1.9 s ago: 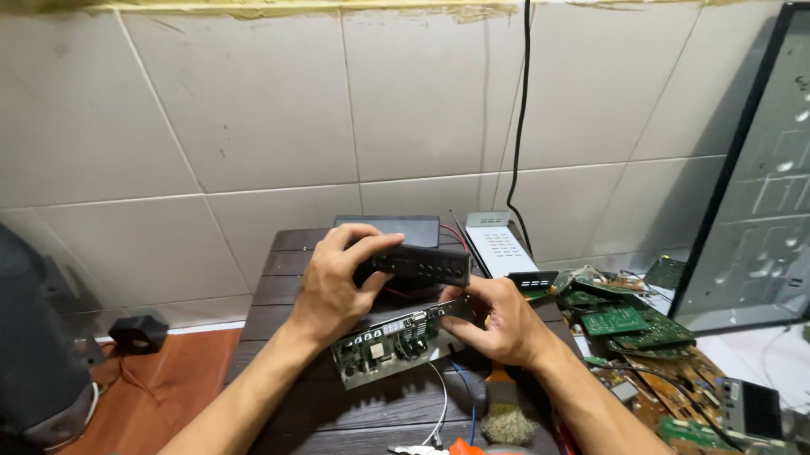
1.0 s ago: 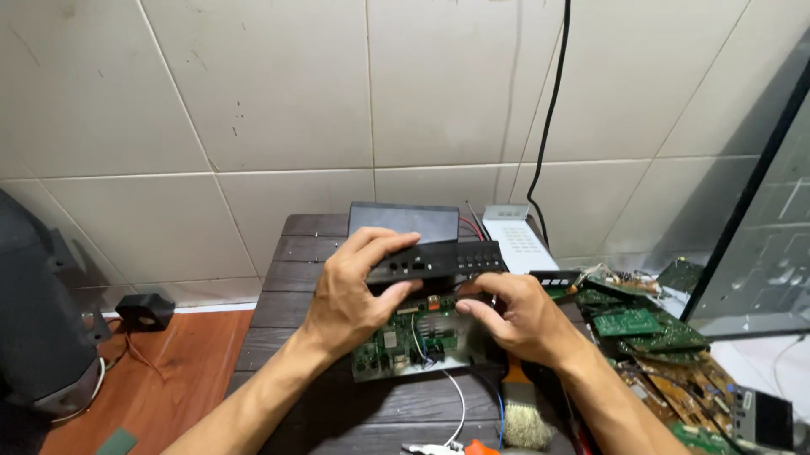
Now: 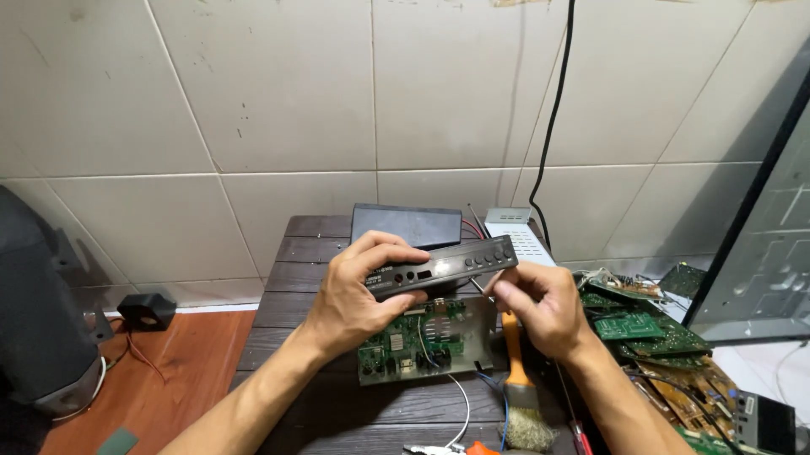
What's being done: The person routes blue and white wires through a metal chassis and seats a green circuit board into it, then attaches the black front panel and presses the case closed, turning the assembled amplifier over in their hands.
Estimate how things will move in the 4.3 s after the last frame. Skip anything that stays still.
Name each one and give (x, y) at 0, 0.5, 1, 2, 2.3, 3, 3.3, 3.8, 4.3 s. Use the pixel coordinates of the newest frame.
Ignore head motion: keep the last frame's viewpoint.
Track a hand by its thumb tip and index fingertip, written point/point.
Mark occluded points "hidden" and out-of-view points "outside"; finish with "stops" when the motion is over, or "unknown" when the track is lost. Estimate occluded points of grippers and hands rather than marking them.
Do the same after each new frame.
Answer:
black front panel: (440, 267) (433, 298) (465, 280) (487, 250) (470, 262) (441, 292) (434, 308) stops
left hand: (427, 293)/(426, 255) (422, 318)/(434, 273) (409, 282)/(431, 285) (420, 351)/(441, 263) (429, 321)/(428, 259) (414, 295)/(418, 282) (403, 289)/(420, 284) (404, 288)/(414, 287) (399, 298)/(401, 296)
right hand: (496, 281)/(494, 297) (466, 321)/(448, 264) (478, 310)/(482, 257) (498, 281)/(502, 236) (473, 287)/(474, 259) (489, 267)/(480, 285) (483, 274)/(476, 299) (481, 275)/(469, 300) (477, 286)/(470, 302)

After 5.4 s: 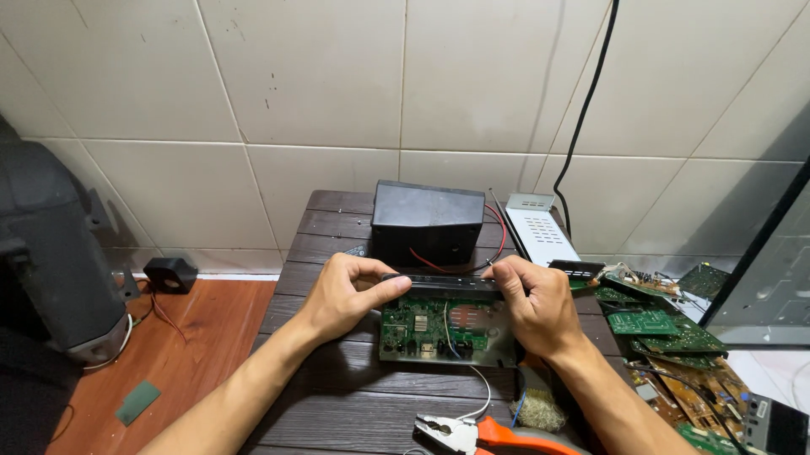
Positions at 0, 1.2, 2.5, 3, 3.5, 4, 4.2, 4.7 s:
black front panel: (445, 287) (447, 291) (444, 282) (438, 267) stops
metal chassis with green circuit board and wires: (447, 327) (447, 327) (439, 312) (436, 302) stops
left hand: (404, 287)/(402, 287) (400, 287)/(402, 293) (399, 293)/(407, 256) (389, 283)/(397, 248) (386, 278)/(394, 241) (388, 281)/(389, 234) (389, 279)/(388, 234) (387, 282)/(390, 245)
right hand: (498, 263)/(484, 281) (500, 264)/(483, 290) (480, 307)/(482, 266) (518, 286)/(490, 259) (499, 306)/(490, 252) stops

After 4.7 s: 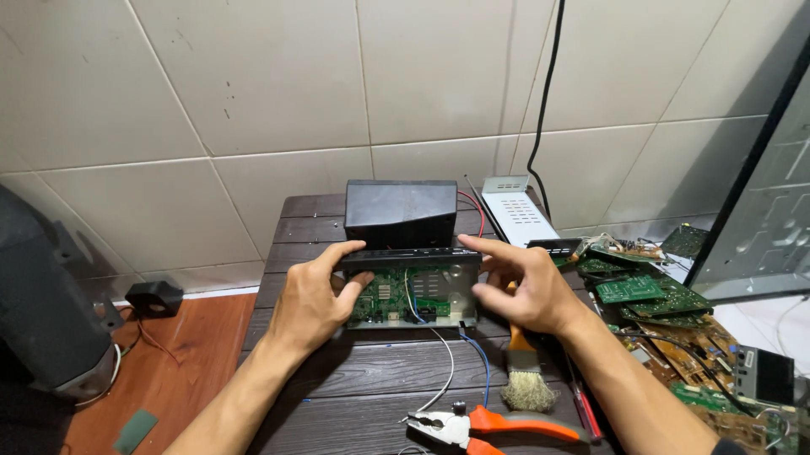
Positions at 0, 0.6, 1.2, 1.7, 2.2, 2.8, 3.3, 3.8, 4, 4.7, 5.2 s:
black front panel: (411, 258) (409, 256) (393, 291) (382, 289) (381, 295) (379, 295) (376, 297) (373, 300) (375, 301) (371, 302) (385, 277)
metal chassis with green circuit board and wires: (410, 296) (410, 293) (405, 326) (401, 332) (399, 338) (397, 337) (399, 337) (397, 339) (398, 339) (395, 341) (405, 308)
left hand: (363, 283)/(362, 244) (362, 277)/(361, 246) (423, 314)/(424, 263) (425, 323)/(418, 261) (435, 334)/(422, 274) (433, 334)/(422, 274) (434, 334)/(420, 276) (432, 329)/(420, 281) (427, 329)/(418, 280) (429, 328)/(426, 284) (404, 293)/(398, 256)
right hand: (481, 291)/(466, 242) (475, 288)/(462, 240) (452, 322)/(433, 272) (432, 337)/(441, 309) (425, 344)/(431, 320) (426, 337)/(431, 318) (429, 348)/(431, 321) (424, 348)/(428, 321) (425, 348)/(429, 322) (427, 344)/(431, 322) (456, 296)/(463, 260)

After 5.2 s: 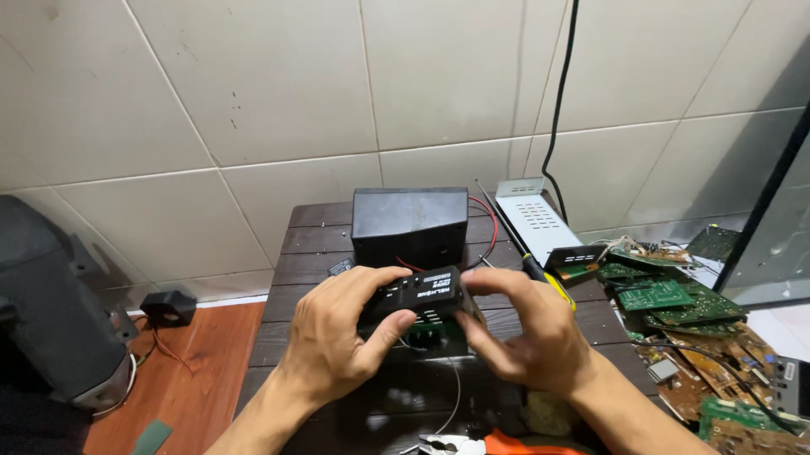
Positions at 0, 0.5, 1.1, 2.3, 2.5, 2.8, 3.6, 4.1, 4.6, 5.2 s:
black front panel: (390, 296) (419, 276) (429, 247) (488, 292) (488, 292) (489, 290) (435, 253) (435, 252) (448, 266) (452, 270)
metal chassis with green circuit board and wires: (411, 329) (437, 312) (464, 274) (458, 275) (456, 276) (457, 275) (448, 235) (446, 233) (450, 241) (453, 237)
left hand: (410, 313)/(403, 274) (439, 299)/(430, 261) (460, 262)/(444, 229) (478, 289)/(424, 200) (476, 285)/(422, 201) (479, 285)/(421, 202) (420, 256)/(389, 181) (440, 281)/(397, 204) (458, 292)/(424, 246) (457, 294)/(449, 266)
right hand: (465, 315)/(471, 278) (496, 273)/(488, 240) (503, 254)/(534, 198) (458, 320)/(467, 280) (458, 316)/(466, 275) (463, 314)/(470, 279) (476, 316)/(489, 223) (472, 310)/(490, 228) (516, 281)/(506, 221) (534, 299)/(518, 224)

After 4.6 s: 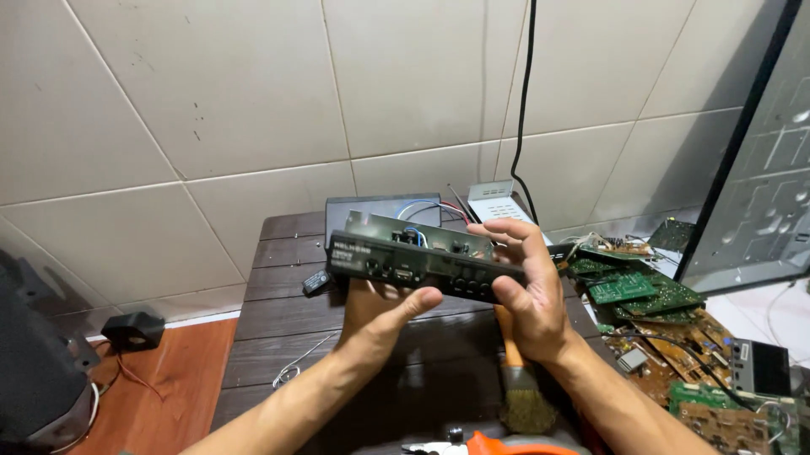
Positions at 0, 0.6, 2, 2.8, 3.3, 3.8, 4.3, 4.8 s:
black front panel: (425, 269) (428, 274) (417, 330) (420, 345) (427, 343) (422, 356) (400, 395) (394, 390)
metal chassis with green circuit board and wires: (425, 244) (428, 241) (413, 283) (416, 295) (421, 296) (416, 302) (403, 323) (398, 317)
left hand: (437, 296)/(401, 251) (436, 298)/(426, 270) (390, 291)/(387, 235) (408, 289)/(410, 253) (416, 302)/(416, 259) (410, 301)/(405, 264) (396, 283)/(399, 268) (362, 273)/(368, 251)
right hand: (492, 282)/(480, 221) (511, 299)/(492, 224) (481, 320)/(487, 264) (462, 325)/(493, 273) (462, 326)/(490, 274) (472, 328)/(503, 273) (484, 384)/(543, 332) (488, 390)/(532, 317)

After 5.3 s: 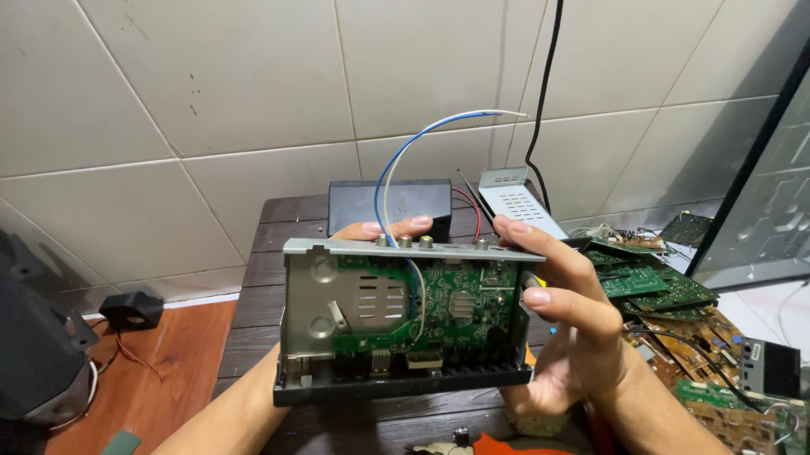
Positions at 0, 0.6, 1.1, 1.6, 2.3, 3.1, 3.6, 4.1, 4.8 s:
black front panel: (402, 385) (396, 383) (339, 297) (363, 248) (337, 262) (379, 277) (380, 282) (377, 285) (387, 292)
metal chassis with green circuit board and wires: (408, 310) (401, 303) (353, 235) (402, 238) (382, 248) (426, 274) (427, 279) (421, 282) (430, 291)
left hand: (372, 255)/(405, 207) (392, 337)/(375, 239) (350, 293)/(339, 291) (352, 255)/(405, 227) (302, 228)/(410, 207) (361, 228)/(435, 242) (364, 231)/(435, 245) (359, 236)/(436, 245) (372, 239)/(435, 247)
right hand: (494, 360)/(536, 300) (488, 348)/(496, 298) (569, 271)/(583, 231) (556, 236)/(536, 230) (571, 226)/(544, 233) (515, 265)/(509, 240) (514, 263)/(505, 241) (533, 247)/(523, 228) (505, 264)/(498, 244)

